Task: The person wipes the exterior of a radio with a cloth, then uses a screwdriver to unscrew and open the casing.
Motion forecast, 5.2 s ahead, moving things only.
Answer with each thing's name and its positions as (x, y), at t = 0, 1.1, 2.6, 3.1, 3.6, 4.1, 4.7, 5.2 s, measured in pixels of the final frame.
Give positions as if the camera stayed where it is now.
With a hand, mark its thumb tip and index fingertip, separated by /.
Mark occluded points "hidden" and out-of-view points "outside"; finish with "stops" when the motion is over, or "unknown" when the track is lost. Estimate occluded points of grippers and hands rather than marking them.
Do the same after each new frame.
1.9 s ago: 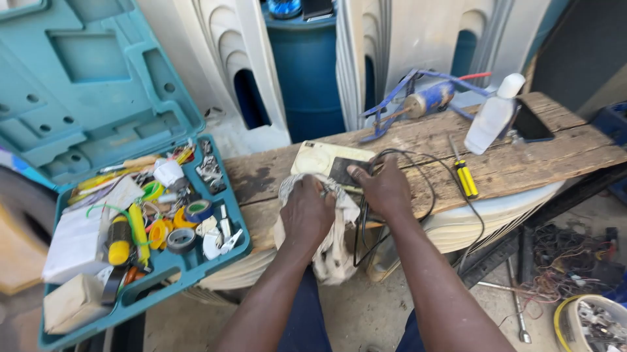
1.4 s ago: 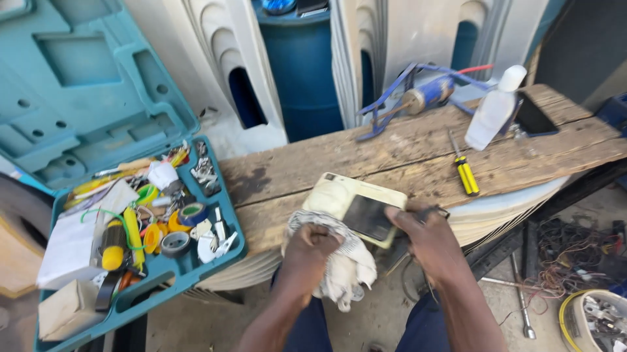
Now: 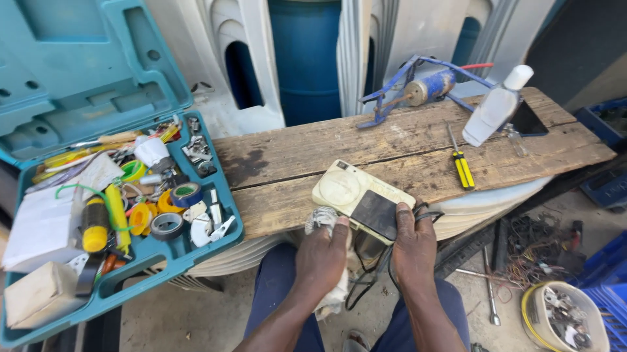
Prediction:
cream radio: (362, 201) (339, 195) (335, 171) (335, 171) (335, 175) (324, 174) (339, 175) (340, 178)
white patterned cloth: (328, 259) (344, 269) (308, 272) (320, 275) (368, 257) (342, 220) (367, 224) (371, 217)
black radio cover panel: (377, 214) (358, 200) (355, 175) (355, 175) (354, 180) stops
black power cord: (370, 269) (388, 257) (335, 242) (322, 283) stops
left hand: (343, 218)/(339, 257) (328, 217)/(339, 232) (308, 257)/(321, 269) (325, 264)/(335, 254) (330, 199)/(313, 136) (340, 202)/(320, 141) (346, 208)/(322, 139) (347, 208)/(320, 140)
right hand: (404, 208)/(413, 196) (380, 189)/(396, 214) (355, 252)/(344, 247) (350, 261)/(339, 245) (409, 182)/(405, 162) (335, 160)/(345, 158) (371, 165)/(382, 172) (371, 143)/(381, 144)

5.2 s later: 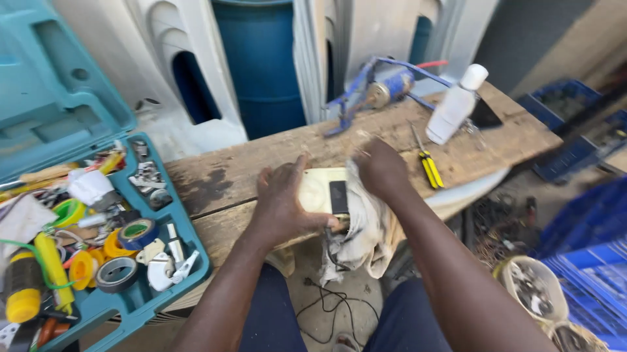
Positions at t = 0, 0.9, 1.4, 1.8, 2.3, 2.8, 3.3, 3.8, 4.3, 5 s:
cream radio: (328, 194) (298, 194) (343, 169) (298, 186) (305, 186) (352, 165) (306, 192) (320, 193) (334, 186) (273, 155)
white patterned cloth: (361, 227) (357, 217) (338, 221) (344, 218) (344, 216) (352, 200) (348, 228) (361, 232) (350, 233) (344, 224)
black radio cover panel: (339, 197) (354, 188) (363, 182) (364, 179) (365, 176) (367, 172) (355, 181) (343, 190) (340, 184) hidden
black power cord: (335, 311) (335, 311) (335, 311) (335, 311) (335, 311) (335, 311) (335, 311) (335, 311) (335, 311) (269, 257)
left hand: (340, 225)/(302, 155) (318, 224)/(269, 157) (310, 224)/(260, 155) (312, 220)/(261, 150) (312, 221)/(262, 152) (295, 215)/(262, 157) (317, 227)/(266, 157) (322, 231)/(275, 163) (351, 216)/(327, 157) (264, 181)/(294, 137)
right hand: (353, 152)/(363, 151) (295, 176)/(302, 171) (274, 196)/(285, 189) (317, 171)/(318, 167) (343, 197)/(342, 174) (282, 212)/(292, 205) (313, 180)/(332, 171) (353, 169)/(353, 155) (366, 158)/(369, 170) (290, 207)/(307, 159)

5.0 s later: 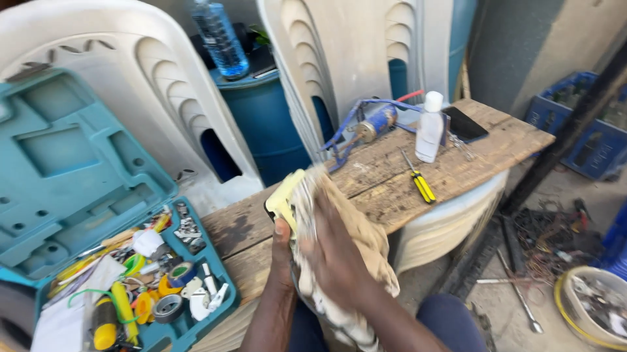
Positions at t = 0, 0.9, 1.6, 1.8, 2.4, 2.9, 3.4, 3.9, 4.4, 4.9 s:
cream radio: (286, 200) (309, 254) (318, 263) (327, 266) (322, 251) (322, 257) (348, 259) (352, 303) (329, 306) (303, 273)
white patterned cloth: (355, 249) (374, 277) (368, 301) (367, 288) (352, 325) (362, 306) (376, 334) (354, 349) (356, 344) (340, 349)
black power cord: (299, 288) (280, 315) (282, 333) (287, 341) (303, 327) (304, 340) hidden hidden hidden hidden
left hand: (280, 220)/(303, 183) (263, 246)/(327, 216) (272, 238)/(326, 213) (280, 251)/(326, 226) (277, 250)/(326, 218) (277, 254)/(325, 225) (302, 241)/(329, 228) (321, 240)/(353, 259) (306, 243)/(335, 241) (282, 247)/(313, 235)
right hand: (307, 241)/(316, 200) (421, 244)/(408, 238) (343, 236)/(356, 231) (347, 232)/(357, 230) (380, 259)/(382, 251) (392, 245)/(385, 247) (384, 265)/(393, 265) (341, 229)/(343, 202) (316, 270)/(328, 217) (336, 311)/(324, 260)

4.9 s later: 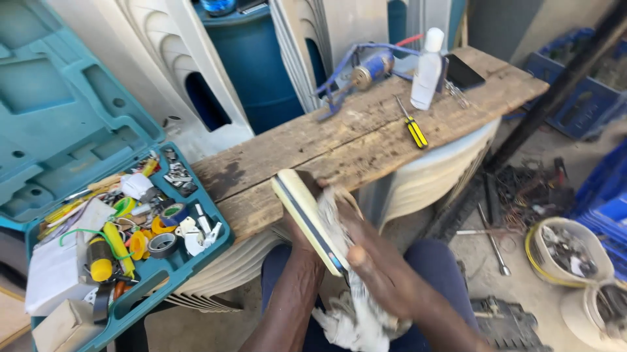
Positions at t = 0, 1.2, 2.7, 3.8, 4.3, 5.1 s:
cream radio: (309, 223) (325, 256) (360, 246) (343, 277) (332, 247) (326, 258)
white patterned cloth: (355, 288) (382, 288) (382, 298) (368, 290) (395, 294) (360, 294)
left hand: (287, 198)/(318, 185) (317, 227)/(348, 215) (375, 283)/(352, 209) (318, 234)/(368, 223) (282, 217)/(334, 200) (269, 234)/(334, 210)
right hand: (352, 252)/(335, 205) (431, 235)/(412, 235) (379, 244)/(381, 245) (347, 187)/(353, 181) (307, 261)/(301, 217) (367, 255)/(377, 215)

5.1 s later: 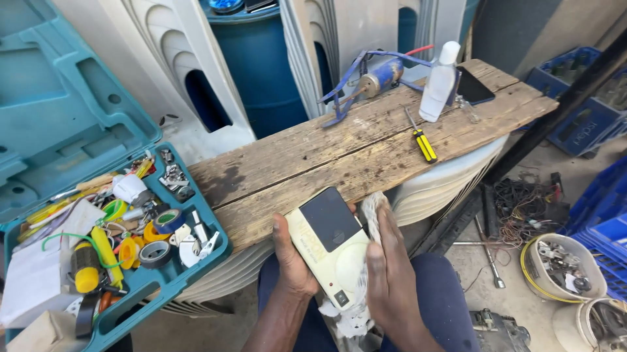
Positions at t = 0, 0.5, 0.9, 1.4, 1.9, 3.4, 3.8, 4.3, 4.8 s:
cream radio: (330, 247) (335, 237) (332, 237) (333, 252) (303, 229) (297, 167) (299, 170) (292, 164) (293, 160)
white patterned cloth: (362, 284) (362, 297) (363, 295) (408, 258) (378, 284) (345, 210) (356, 196) (350, 176) (301, 199)
black radio cover panel: (330, 219) (324, 207) (326, 207) (331, 222) (287, 205) (319, 156) (353, 133) stops
black power cord: hidden hidden (331, 323) (344, 327) hidden (327, 278) stops
left hand: (274, 220)/(339, 200) (281, 222)/(331, 190) (298, 212)/(328, 205) (315, 207)/(338, 219) (256, 209)/(301, 193) (292, 122)/(296, 138) (291, 127)/(292, 143) (273, 117)/(279, 134) (272, 132)/(276, 129)
right hand: (372, 245)/(381, 207) (398, 229)/(387, 219) (390, 239)/(373, 247) (345, 195)/(354, 173) (410, 263)/(410, 244) (324, 152)/(341, 162) (358, 128)/(362, 137) (358, 151)/(360, 126) (297, 167)/(301, 167)

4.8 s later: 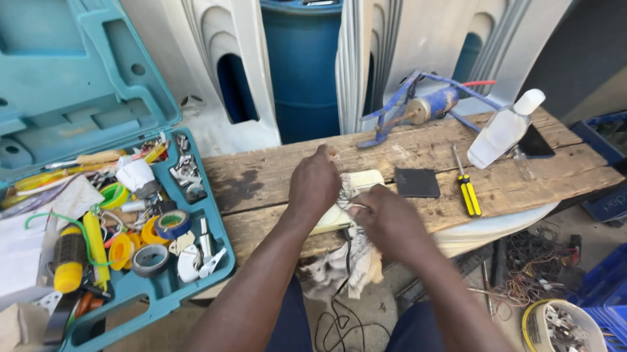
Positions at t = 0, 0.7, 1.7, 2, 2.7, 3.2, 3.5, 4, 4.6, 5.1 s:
cream radio: (345, 198) (341, 209) (345, 209) (347, 210) (340, 222) (336, 216) (341, 213) (344, 207) (349, 205) (352, 205)
white patterned cloth: (349, 249) (382, 266) (393, 258) (393, 252) (382, 240) (380, 236) (384, 244) stops
yellow and black screwdriver: (467, 191) (467, 191) (467, 191) (467, 191) (467, 191) (482, 186) (432, 205) (410, 201) (404, 204) (413, 194)
left hand: (329, 163)/(332, 159) (330, 165)/(336, 157) (335, 164)/(341, 156) (338, 162)/(344, 156) (364, 180)/(370, 168) (362, 173)/(359, 179) (360, 177)/(362, 174) (358, 179)/(362, 164) (351, 167)/(362, 162) (350, 164)/(365, 159)
right hand: (353, 214)/(354, 211) (346, 203)/(354, 197) (362, 201)/(358, 202) (368, 198)/(363, 188) (377, 165)/(376, 166) (487, 197)/(503, 193) (462, 217)/(478, 206) (437, 205)/(445, 202) (425, 201)/(436, 199) (417, 188)/(407, 187)

